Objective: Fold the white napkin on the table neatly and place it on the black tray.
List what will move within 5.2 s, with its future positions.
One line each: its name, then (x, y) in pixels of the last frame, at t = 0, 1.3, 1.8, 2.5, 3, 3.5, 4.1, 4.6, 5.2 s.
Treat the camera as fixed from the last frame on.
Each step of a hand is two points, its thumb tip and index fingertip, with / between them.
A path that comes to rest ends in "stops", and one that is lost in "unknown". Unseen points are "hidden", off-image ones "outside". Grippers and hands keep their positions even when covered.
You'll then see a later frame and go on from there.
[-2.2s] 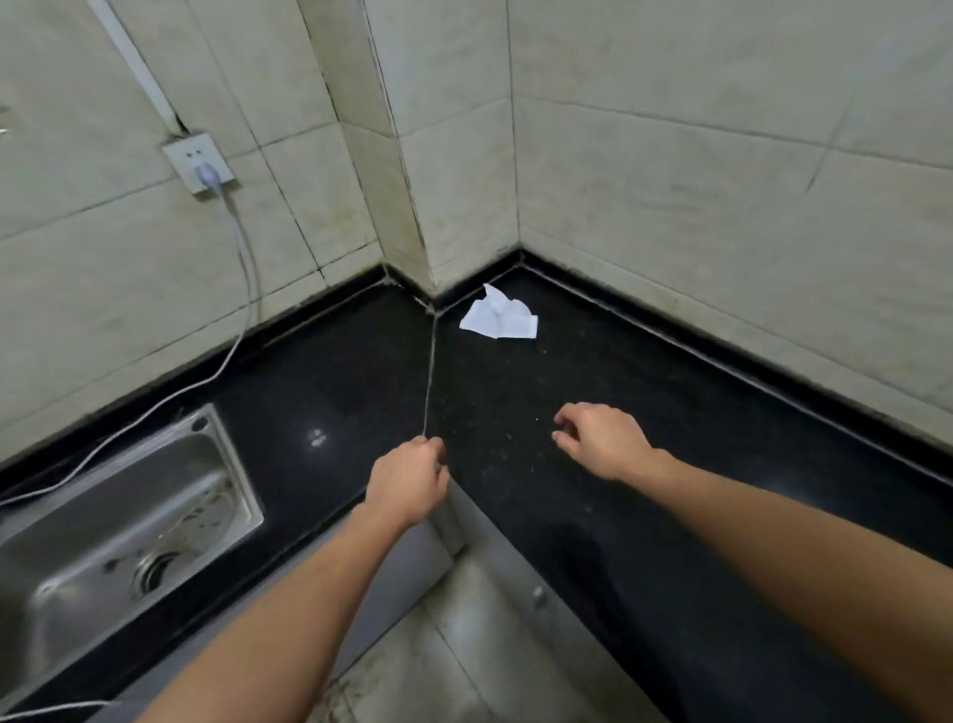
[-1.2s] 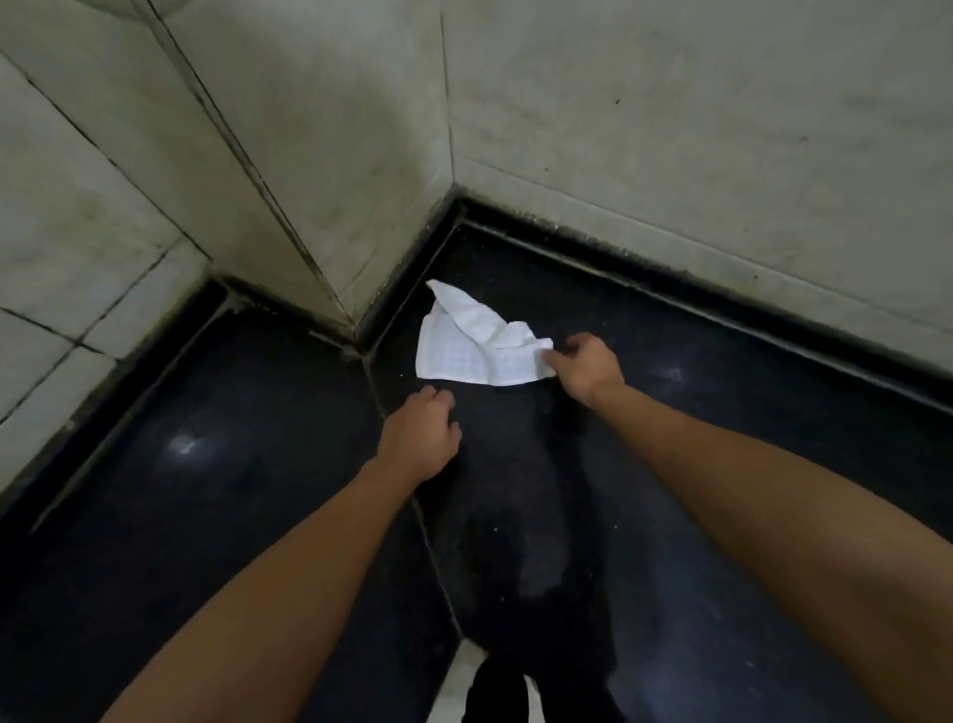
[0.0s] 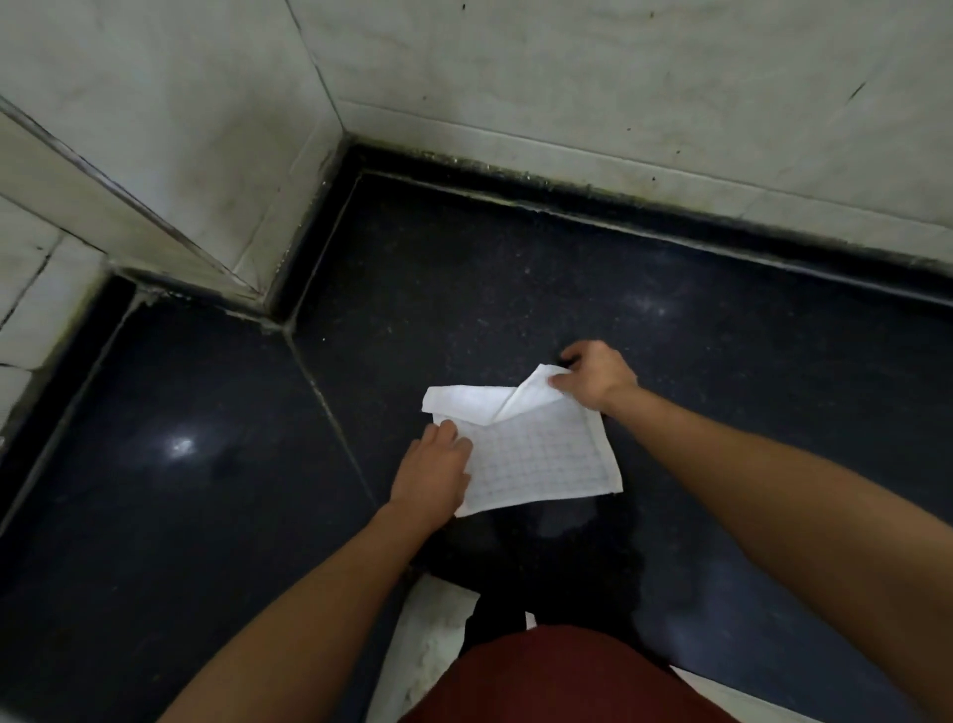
white napkin: (524, 443) (515, 417) (519, 417) (518, 397) (517, 394) (505, 396) (475, 401) stops
left hand: (467, 468)/(466, 447) (462, 527)/(469, 513) (465, 491)/(459, 486) (435, 378)/(434, 379) (449, 433)/(444, 427) (442, 421)/(434, 412) (367, 453)/(360, 444) (456, 426)/(453, 389) (456, 427)/(452, 383)
right hand: (548, 374)/(563, 354) (596, 484)/(586, 460) (610, 450)/(606, 443) (589, 367)/(593, 357) (589, 394)/(601, 375) (554, 375)/(558, 371) (426, 419)/(440, 416) (489, 441)/(487, 391) (522, 447)/(516, 434)

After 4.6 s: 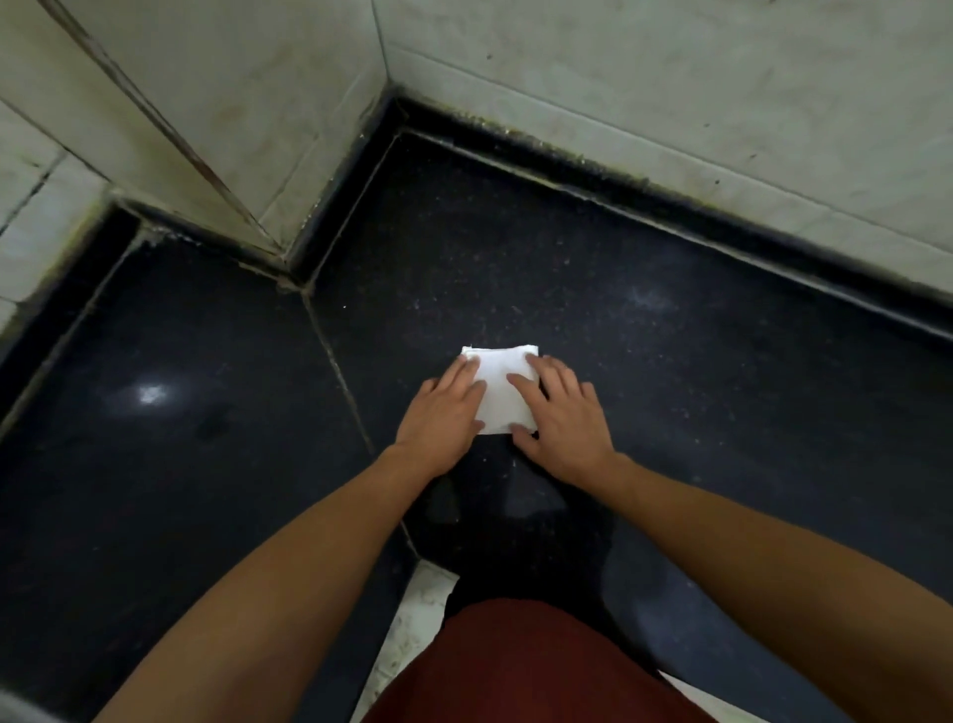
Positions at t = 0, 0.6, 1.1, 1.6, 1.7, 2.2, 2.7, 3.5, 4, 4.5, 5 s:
white napkin: (500, 389) (506, 392) (506, 393) (529, 388) (582, 394) outside outside hidden hidden hidden outside
left hand: (483, 415)/(483, 376) (484, 416)/(483, 370) (442, 419)/(439, 391) (422, 403)/(423, 385) (456, 395)/(457, 377) (822, 498)/(816, 466) outside outside outside outside outside
right hand: (516, 435)/(520, 383) (548, 444)/(543, 431) (493, 378)/(498, 337) (513, 375)/(527, 364) (557, 367)/(579, 365) outside outside unknown

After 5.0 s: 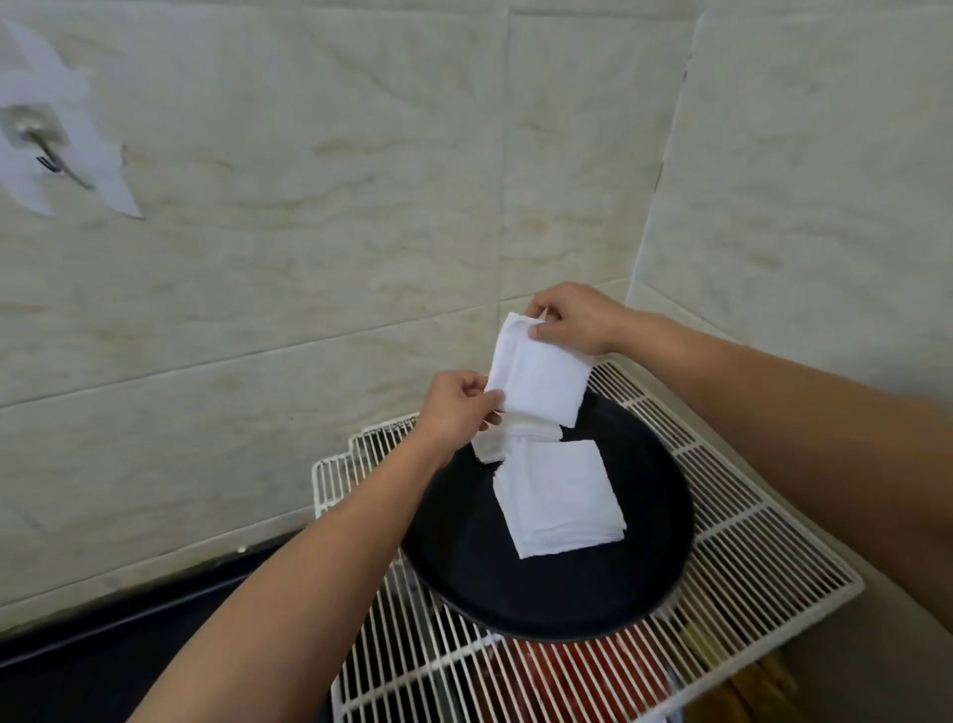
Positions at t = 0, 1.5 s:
white napkin: (538, 371) (514, 402)
left hand: (500, 397)/(500, 400) (491, 410)/(484, 386)
right hand: (530, 330)/(528, 326) (541, 390)/(543, 370)

